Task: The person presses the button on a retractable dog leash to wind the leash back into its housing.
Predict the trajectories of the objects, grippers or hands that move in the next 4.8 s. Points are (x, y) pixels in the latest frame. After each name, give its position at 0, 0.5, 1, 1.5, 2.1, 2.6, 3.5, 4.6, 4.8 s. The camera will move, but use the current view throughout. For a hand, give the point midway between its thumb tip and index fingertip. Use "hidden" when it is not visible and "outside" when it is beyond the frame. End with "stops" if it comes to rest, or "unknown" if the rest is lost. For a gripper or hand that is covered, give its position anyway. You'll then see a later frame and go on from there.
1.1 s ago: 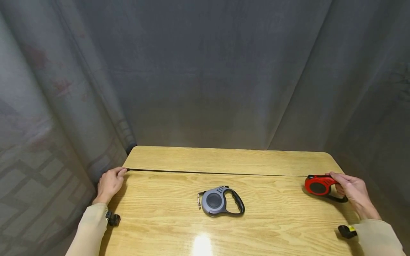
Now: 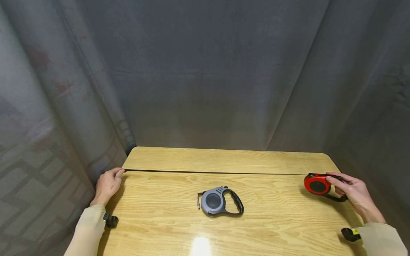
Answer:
red retractable dog leash: (320, 185) (318, 185) (317, 185) (314, 186) (313, 185) (313, 185) (308, 185) stops
right hand: (333, 177) (333, 177) (331, 179) (327, 179) (326, 178) (326, 177) (319, 178) (315, 179) (314, 178)

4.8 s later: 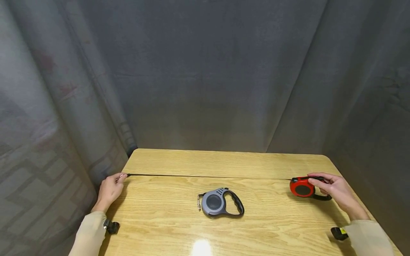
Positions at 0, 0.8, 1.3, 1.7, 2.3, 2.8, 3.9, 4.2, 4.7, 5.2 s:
red retractable dog leash: (305, 188) (303, 187) (302, 188) (302, 188) (303, 189) (303, 189) (299, 189) (299, 189) (298, 190) (294, 189)
left hand: (124, 178) (126, 177) (127, 177) (127, 178) (129, 177) (129, 175) (132, 174) stops
right hand: (313, 180) (311, 179) (310, 179) (310, 180) (310, 181) (310, 180) (307, 181) (306, 181) stops

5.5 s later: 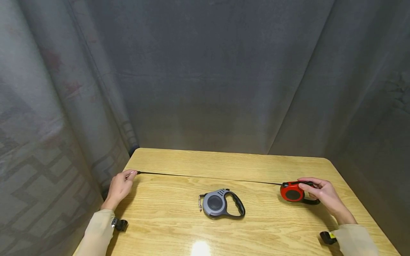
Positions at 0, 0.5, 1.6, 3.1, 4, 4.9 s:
red retractable dog leash: (295, 193) (294, 192) (292, 192) (289, 192) stops
left hand: (135, 174) (138, 173) (142, 173) (146, 173) (150, 174) (153, 173)
right hand: (303, 185) (301, 184) (300, 185) (297, 184) stops

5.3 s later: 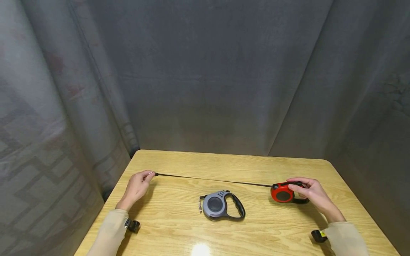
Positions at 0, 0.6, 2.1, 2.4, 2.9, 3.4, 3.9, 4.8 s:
red retractable dog leash: (285, 193) (283, 193) (278, 193) (277, 192) (276, 192) (275, 193) stops
left hand: (154, 175) (157, 175) (166, 175) (167, 175) (169, 175) (170, 177) (171, 177) (174, 178)
right hand: (292, 186) (290, 186) (285, 186) (284, 186) (283, 186) stops

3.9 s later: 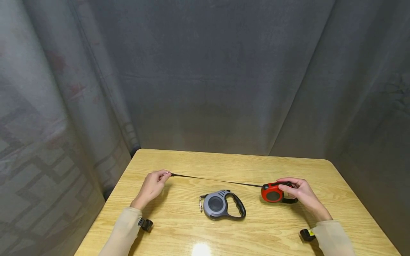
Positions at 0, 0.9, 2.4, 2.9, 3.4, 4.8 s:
red retractable dog leash: (275, 193) (273, 193) (270, 194) (268, 194) (267, 194) (262, 195)
left hand: (172, 176) (174, 177) (181, 178) (184, 178) (188, 178) (199, 181)
right hand: (282, 186) (281, 186) (277, 188) (275, 188) (274, 188) (268, 188)

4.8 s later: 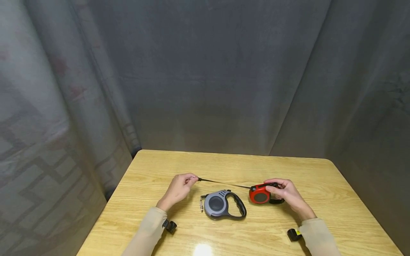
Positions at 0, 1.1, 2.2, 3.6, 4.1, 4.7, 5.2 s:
red retractable dog leash: (262, 194) (261, 194) (257, 195) (251, 195) (249, 195) (246, 196) (244, 196)
left hand: (200, 181) (211, 185) (219, 187) (225, 189) (228, 190) (229, 191) (231, 193)
right hand: (269, 188) (267, 188) (264, 188) (258, 189) (256, 189) (252, 189) (251, 190)

